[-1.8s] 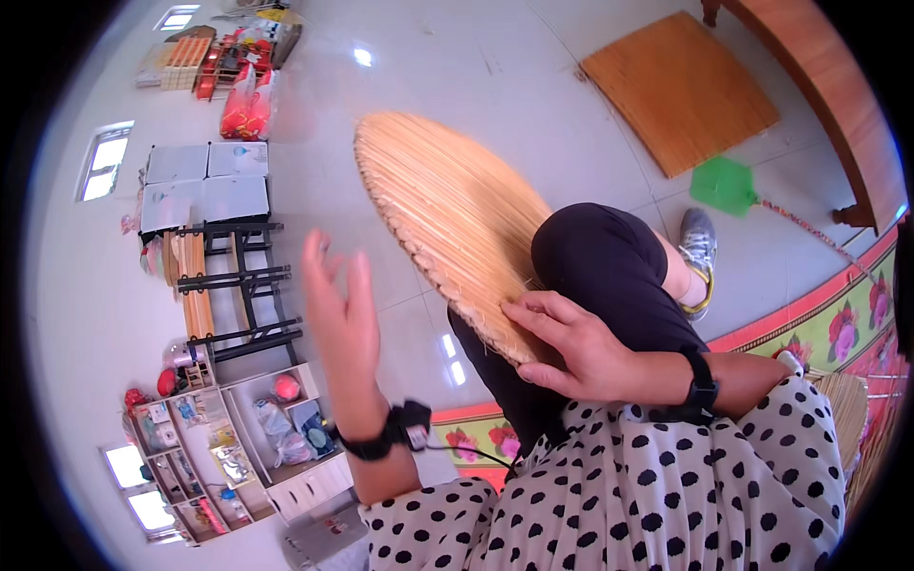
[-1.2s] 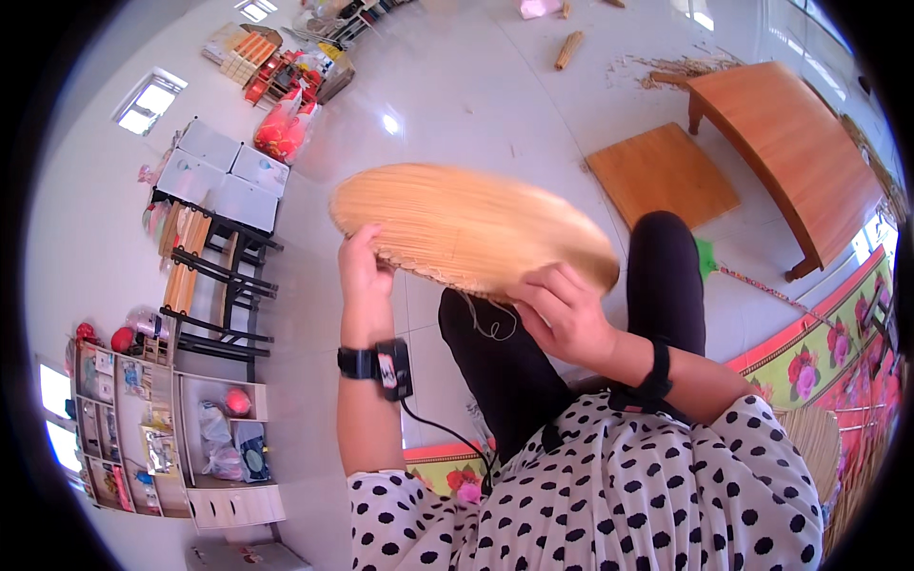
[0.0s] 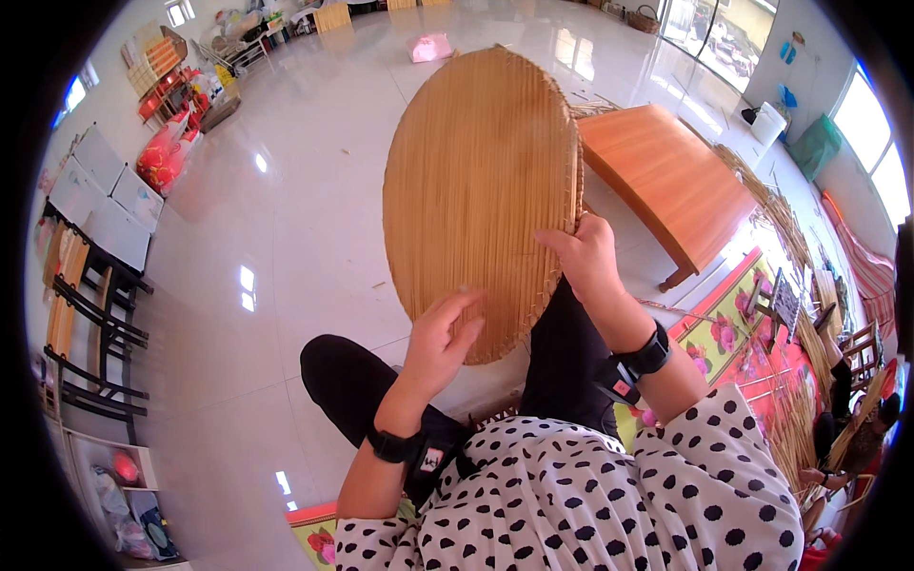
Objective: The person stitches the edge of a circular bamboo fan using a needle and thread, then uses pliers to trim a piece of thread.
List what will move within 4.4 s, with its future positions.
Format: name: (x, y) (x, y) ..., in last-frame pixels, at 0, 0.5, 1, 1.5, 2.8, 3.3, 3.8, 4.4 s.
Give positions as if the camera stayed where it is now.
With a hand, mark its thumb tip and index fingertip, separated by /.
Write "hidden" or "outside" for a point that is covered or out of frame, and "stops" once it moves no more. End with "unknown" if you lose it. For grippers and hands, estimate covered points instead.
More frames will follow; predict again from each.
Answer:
round woven bamboo fan: (483, 200) (460, 247) (444, 249) (453, 259) (464, 253) (453, 256) (449, 249) (429, 238)
sewing needle with white thread: hidden hidden (467, 272) (394, 269) (243, 311) (458, 298) (455, 249) (440, 233)
left hand: (478, 323)/(478, 296) (521, 281)/(518, 266) (487, 268)/(487, 264) (394, 278)/(405, 275) (199, 278)/(189, 260) (445, 295)/(445, 292) (469, 270)/(477, 274) (444, 240)/(451, 244)
right hand: (543, 231)/(544, 233) (529, 236)/(541, 234) (502, 273)/(515, 268) (521, 264)/(531, 268) (519, 276)/(537, 244) (512, 278)/(536, 275) (506, 286)/(527, 278) (491, 266)/(512, 217)

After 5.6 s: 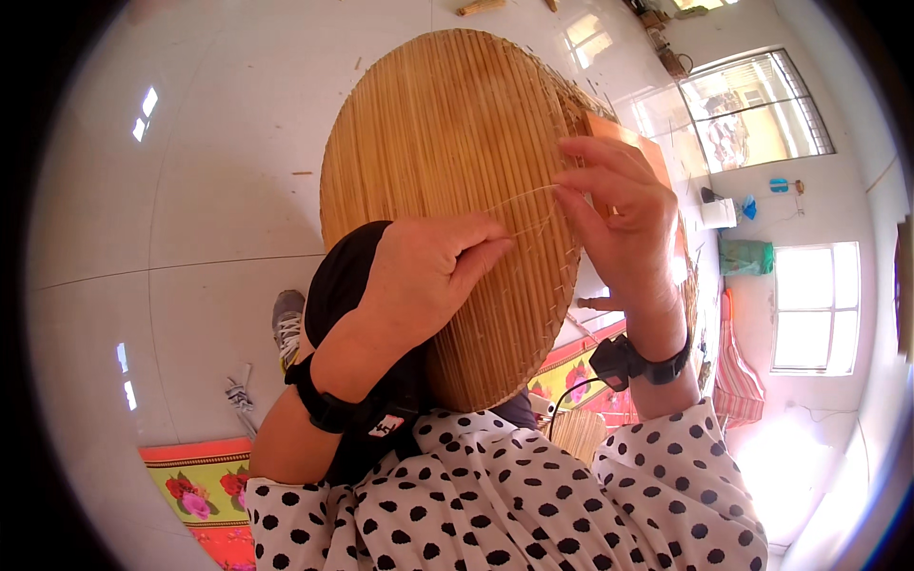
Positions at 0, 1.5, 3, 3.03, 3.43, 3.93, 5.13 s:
round woven bamboo fan: (450, 200) (462, 200) (488, 204) (490, 205) (448, 197) (406, 190) (399, 183)
sewing needle with white thread: (514, 234) (522, 239) (515, 232) (509, 232) (324, 264) hidden hidden
left hand: (497, 248)/(497, 240) (488, 261)/(498, 247) (485, 231)/(489, 221) (477, 230)/(482, 222) (303, 266)/(315, 254) (257, 329)/(259, 324) (284, 299)/(292, 280)
right hand: (566, 191)/(568, 179) (567, 183)/(572, 176) (547, 287)/(534, 249) (541, 287)/(529, 249) (443, 348)/(454, 269) (428, 401)/(425, 256) (423, 387)/(417, 254)

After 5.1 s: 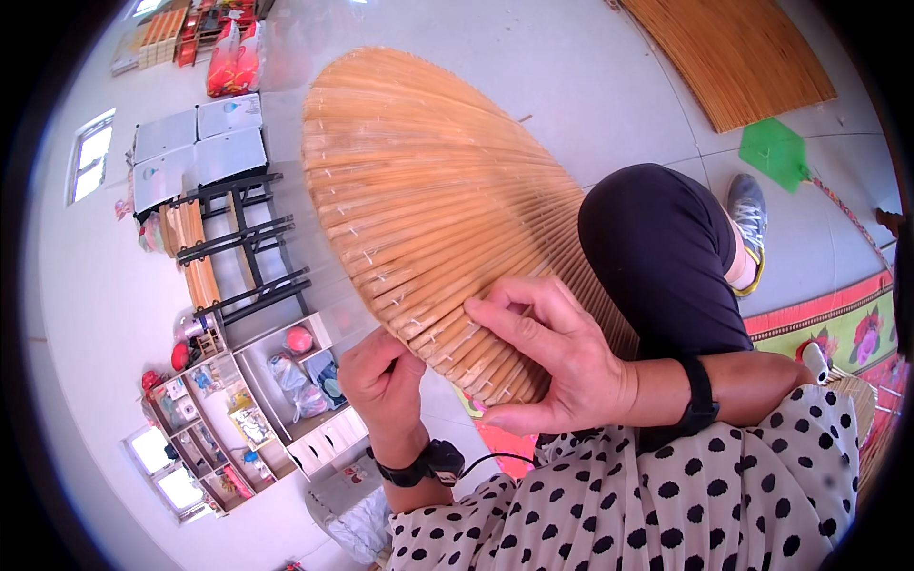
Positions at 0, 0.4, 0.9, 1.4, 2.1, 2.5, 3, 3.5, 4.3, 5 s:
round woven bamboo fan: (457, 228) (451, 229) (452, 224) (457, 218) (456, 220) (459, 220) (467, 222) (437, 240) (635, 111) (652, 190)
left hand: (418, 337)/(416, 328) (418, 342)/(410, 335) (415, 343)/(409, 344) (420, 332)/(414, 328) (426, 336)/(414, 325) (425, 324)/(403, 325) (317, 179)/(277, 157) (290, 277)/(245, 239) (571, 200)/(542, 175) (606, 243)/(620, 217)
right hand: (492, 414)/(477, 307) (490, 414)/(477, 307) (492, 416)/(478, 300) (496, 412)/(480, 301) (493, 411)/(479, 302) (495, 407)/(480, 297) (509, 393)/(486, 302) (521, 354)/(451, 329) (649, 132)/(689, 130) (742, 196)/(779, 202)

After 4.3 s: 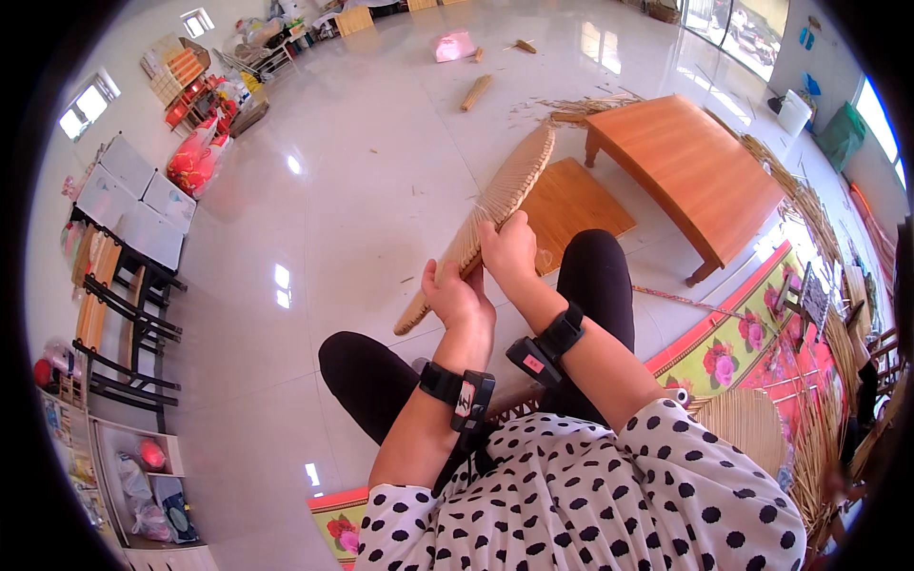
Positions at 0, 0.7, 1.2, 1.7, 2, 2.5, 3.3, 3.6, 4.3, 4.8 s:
round woven bamboo fan: (483, 221) (486, 242) (433, 235) (418, 246) (431, 253) (423, 248) (436, 253) stops
sewing needle with white thread: hidden hidden (469, 251) (472, 252) (475, 252) (478, 253) (368, 265) (420, 288) (450, 261) (431, 283)
left hand: (448, 260)/(433, 258) (466, 271)/(473, 266) (460, 250)/(465, 269) (434, 294)/(422, 300) (374, 296)/(374, 299) (471, 259)/(463, 246) (329, 267)/(342, 257) (406, 273)/(408, 267) (427, 279)/(428, 272) (424, 292)/(429, 290)
right hand: (487, 222)/(508, 225) (525, 226)/(545, 227) (485, 256)/(506, 247) (454, 280)/(474, 275) (472, 256)/(490, 250) (482, 247)/(499, 246) (476, 256)/(491, 249) (461, 266)/(478, 256) (472, 263)/(475, 239) (488, 246)/(487, 230)

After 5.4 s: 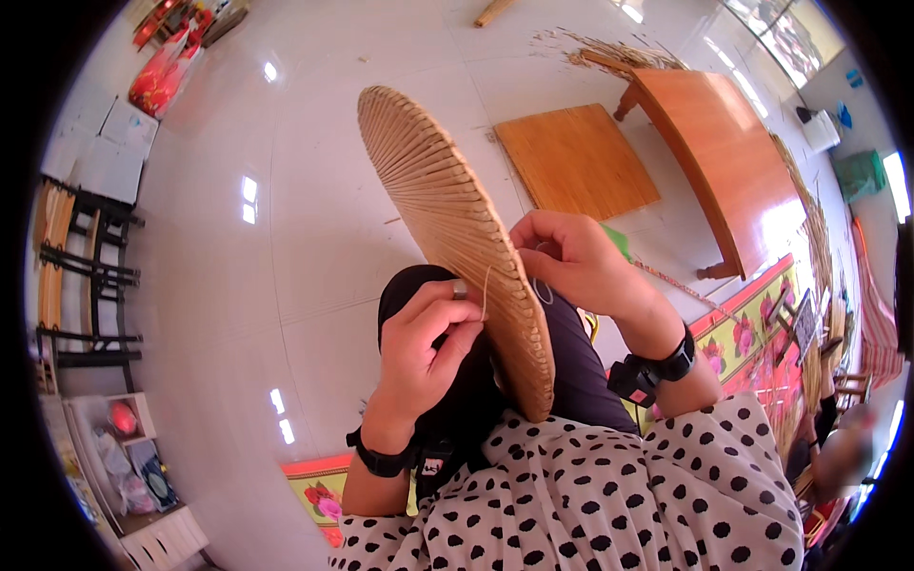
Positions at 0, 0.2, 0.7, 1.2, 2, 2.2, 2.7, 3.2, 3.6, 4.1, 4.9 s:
round woven bamboo fan: (464, 240) (464, 240) (464, 240) (464, 240) (452, 239) (447, 241) (457, 249) (452, 202) (439, 178) (475, 204) (456, 286)
sewing needle with white thread: (486, 297) (477, 300) (489, 256) (497, 253) (490, 263) (491, 266) (382, 409) (379, 339) (379, 291) (381, 243) (357, 386)
left hand: (475, 320)/(476, 312) (466, 307)/(464, 303) (489, 287)/(472, 281) (464, 291)/(447, 284) (494, 279)/(485, 263) (493, 281)/(490, 280) (372, 446)/(361, 453) (203, 435)/(202, 400) (209, 284)/(208, 244) (345, 230)/(362, 205) (354, 350)/(351, 341)
right hand: (516, 254)/(513, 254) (512, 244)/(511, 248) (489, 233)/(483, 244) (532, 228)/(534, 211) (519, 313)/(531, 267) (518, 303)/(533, 258) (536, 295)/(547, 235) (465, 284)/(457, 260) (411, 285)/(418, 289) (413, 317)/(427, 312) (587, 352)/(604, 326)

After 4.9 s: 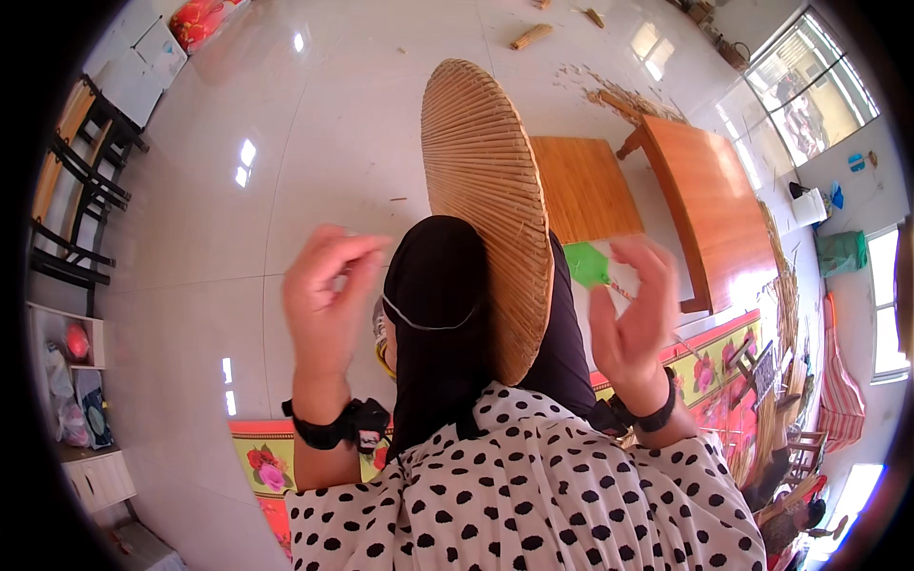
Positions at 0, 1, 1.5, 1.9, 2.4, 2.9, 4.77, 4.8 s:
round woven bamboo fan: (493, 214) (486, 199) (486, 195) (487, 189) (467, 199) (432, 204) (441, 190) (437, 193)
sewing needle with white thread: (378, 285) (517, 237) (517, 238) (484, 256) (439, 280) hidden hidden hidden
green fly swatter with long handle: (593, 270) (593, 270) (593, 270) (593, 270) (593, 270) (593, 270) (553, 280) (551, 280)
left hand: (381, 255)/(385, 242) (495, 249)/(503, 237) (497, 253)/(503, 241) (496, 247)/(503, 240) (427, 227)/(418, 179) (399, 171)/(376, 132) (476, 83)/(454, 78) (473, 83)/(452, 78)
right hand: (593, 288)/(614, 256) (535, 266)/(552, 235) (536, 267)/(552, 236) (527, 272)/(545, 236) (470, 325)/(491, 252) (444, 349)/(451, 260) (613, 317)/(615, 317) (613, 321)/(616, 319)

